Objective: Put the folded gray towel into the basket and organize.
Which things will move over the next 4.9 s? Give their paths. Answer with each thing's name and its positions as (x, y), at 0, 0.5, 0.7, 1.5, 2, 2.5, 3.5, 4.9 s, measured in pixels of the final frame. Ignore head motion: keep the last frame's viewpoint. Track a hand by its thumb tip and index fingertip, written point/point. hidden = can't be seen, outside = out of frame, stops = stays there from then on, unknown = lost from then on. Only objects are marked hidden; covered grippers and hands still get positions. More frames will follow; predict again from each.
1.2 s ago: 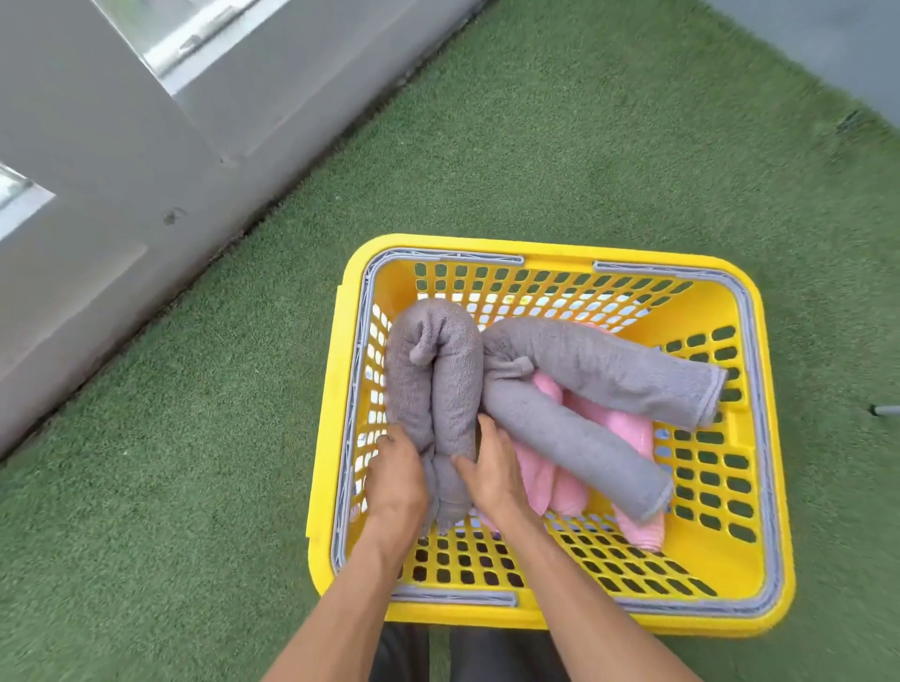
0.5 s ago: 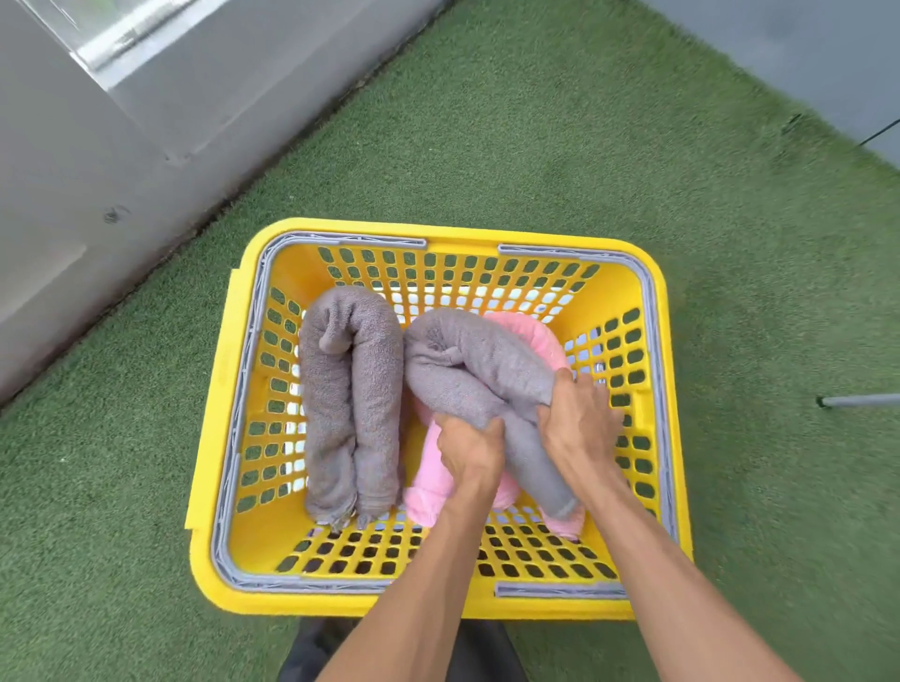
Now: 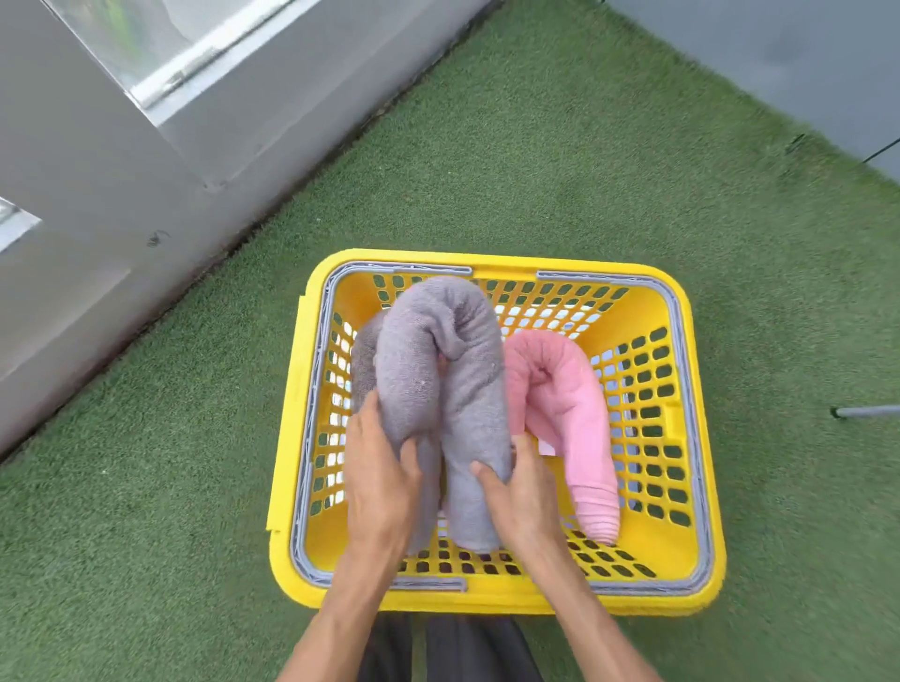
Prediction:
light gray folded towel: (443, 394) (392, 395) (403, 397) (403, 397) (403, 397) (403, 397) (403, 397) (431, 400)
pink folded towel: (562, 405) (562, 405) (562, 405) (554, 383) (515, 388) (551, 402) (549, 417) (549, 417)
left hand: (398, 434)/(365, 387) (392, 465)/(385, 431) (479, 462)/(476, 439) (512, 451)/(484, 462) (511, 422)/(474, 444) (513, 422)/(481, 415) (421, 432)/(395, 409) (402, 446)/(362, 385)
right hand: (466, 464)/(486, 447) (459, 466)/(474, 439) (541, 447)/(567, 418) (576, 413)/(577, 359) (539, 416)/(554, 368) (562, 455)/(598, 421) (465, 432)/(503, 390) (444, 454)/(491, 416)

